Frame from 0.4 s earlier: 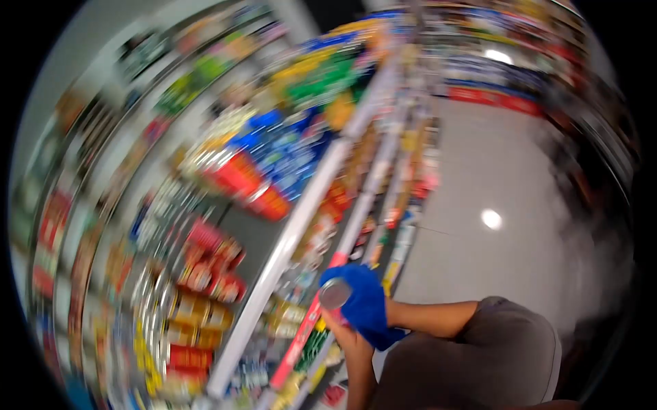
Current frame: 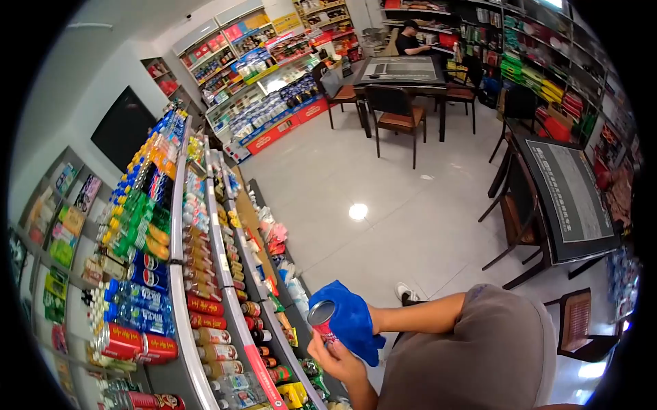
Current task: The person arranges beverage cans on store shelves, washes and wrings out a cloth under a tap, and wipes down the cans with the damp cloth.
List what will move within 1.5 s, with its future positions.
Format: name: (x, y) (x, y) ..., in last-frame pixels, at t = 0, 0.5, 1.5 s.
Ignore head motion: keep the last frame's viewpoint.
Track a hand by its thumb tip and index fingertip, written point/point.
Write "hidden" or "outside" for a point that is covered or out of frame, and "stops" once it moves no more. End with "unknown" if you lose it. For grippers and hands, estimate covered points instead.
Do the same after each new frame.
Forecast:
red beverage can: (325, 323) (363, 250) outside
blue cloth: (352, 319) (385, 247) outside
left hand: (340, 340)/(305, 334) (390, 272)/(359, 259) outside
right hand: (328, 330)/(317, 308) (363, 248)/(349, 240) outside

